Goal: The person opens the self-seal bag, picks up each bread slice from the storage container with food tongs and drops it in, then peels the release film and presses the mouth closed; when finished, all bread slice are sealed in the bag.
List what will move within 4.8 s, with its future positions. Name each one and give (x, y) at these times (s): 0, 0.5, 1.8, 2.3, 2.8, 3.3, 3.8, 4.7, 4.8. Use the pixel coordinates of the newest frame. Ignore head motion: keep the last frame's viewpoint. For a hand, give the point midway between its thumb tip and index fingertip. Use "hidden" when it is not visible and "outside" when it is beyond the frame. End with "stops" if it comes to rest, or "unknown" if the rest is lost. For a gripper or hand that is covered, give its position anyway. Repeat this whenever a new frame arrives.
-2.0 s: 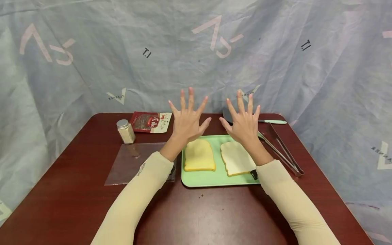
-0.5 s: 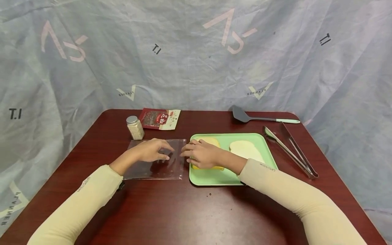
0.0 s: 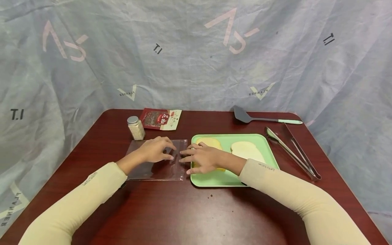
left hand: (177, 156) (179, 157) (180, 157) (179, 157) (177, 155) (176, 150) stops
right hand: (185, 167) (185, 169) (184, 170) (184, 170) (184, 170) (185, 170) (185, 165) (177, 159) (178, 160)

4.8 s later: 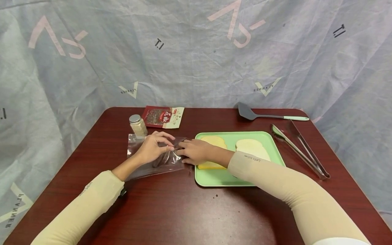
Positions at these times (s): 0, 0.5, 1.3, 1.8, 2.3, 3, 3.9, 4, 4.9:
left hand: (176, 148) (174, 145) (173, 143) (165, 148) (162, 151) (157, 150) (155, 150) (154, 149) (152, 141)

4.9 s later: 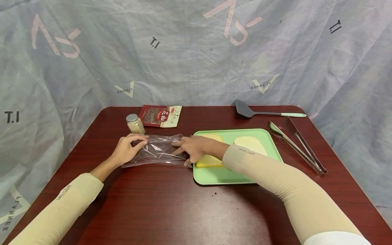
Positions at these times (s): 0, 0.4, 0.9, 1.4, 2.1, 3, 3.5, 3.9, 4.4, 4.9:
left hand: (150, 141) (149, 139) (154, 142) (159, 147) (157, 150) (176, 142) (175, 143) (173, 142) (172, 149) (173, 149)

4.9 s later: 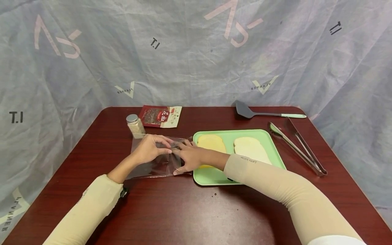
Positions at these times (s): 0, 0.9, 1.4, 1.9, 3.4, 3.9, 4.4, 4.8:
metal food tongs: (301, 149) (301, 149) (301, 149) (301, 149) (301, 149) (301, 148) (300, 148) (302, 141)
right hand: (172, 161) (172, 160) (173, 161) (181, 158) (289, 134) (293, 138) (291, 140) (295, 137)

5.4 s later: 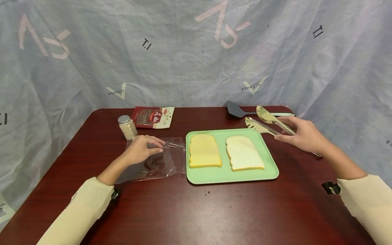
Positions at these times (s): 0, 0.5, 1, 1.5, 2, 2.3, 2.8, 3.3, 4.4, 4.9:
metal food tongs: (283, 132) (270, 135) (260, 140) (251, 153) (246, 162) (243, 165) (241, 165) (243, 164) (250, 160) (249, 164)
right hand: (278, 129) (266, 134) (255, 139) (245, 152) (240, 160) (236, 163) (233, 164) (237, 162) (243, 158) (244, 162)

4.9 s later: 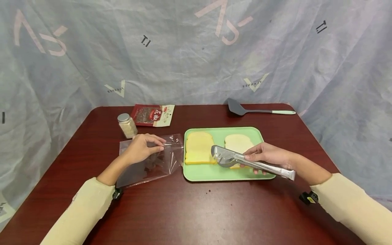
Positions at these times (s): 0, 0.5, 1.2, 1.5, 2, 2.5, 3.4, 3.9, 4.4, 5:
metal food tongs: (250, 163) (248, 166) (250, 168) (252, 171) (243, 178) (236, 173) (234, 171) (235, 170) (237, 168) (251, 167)
yellow bread slice: (200, 148) (198, 147) (198, 147) (199, 148) (199, 148) (200, 145) (204, 142) (204, 141) (198, 140) (202, 142)
right hand: (245, 161) (244, 162) (245, 167) (244, 168) (234, 174) (229, 167) (231, 165) (231, 167) (233, 168) (246, 167)

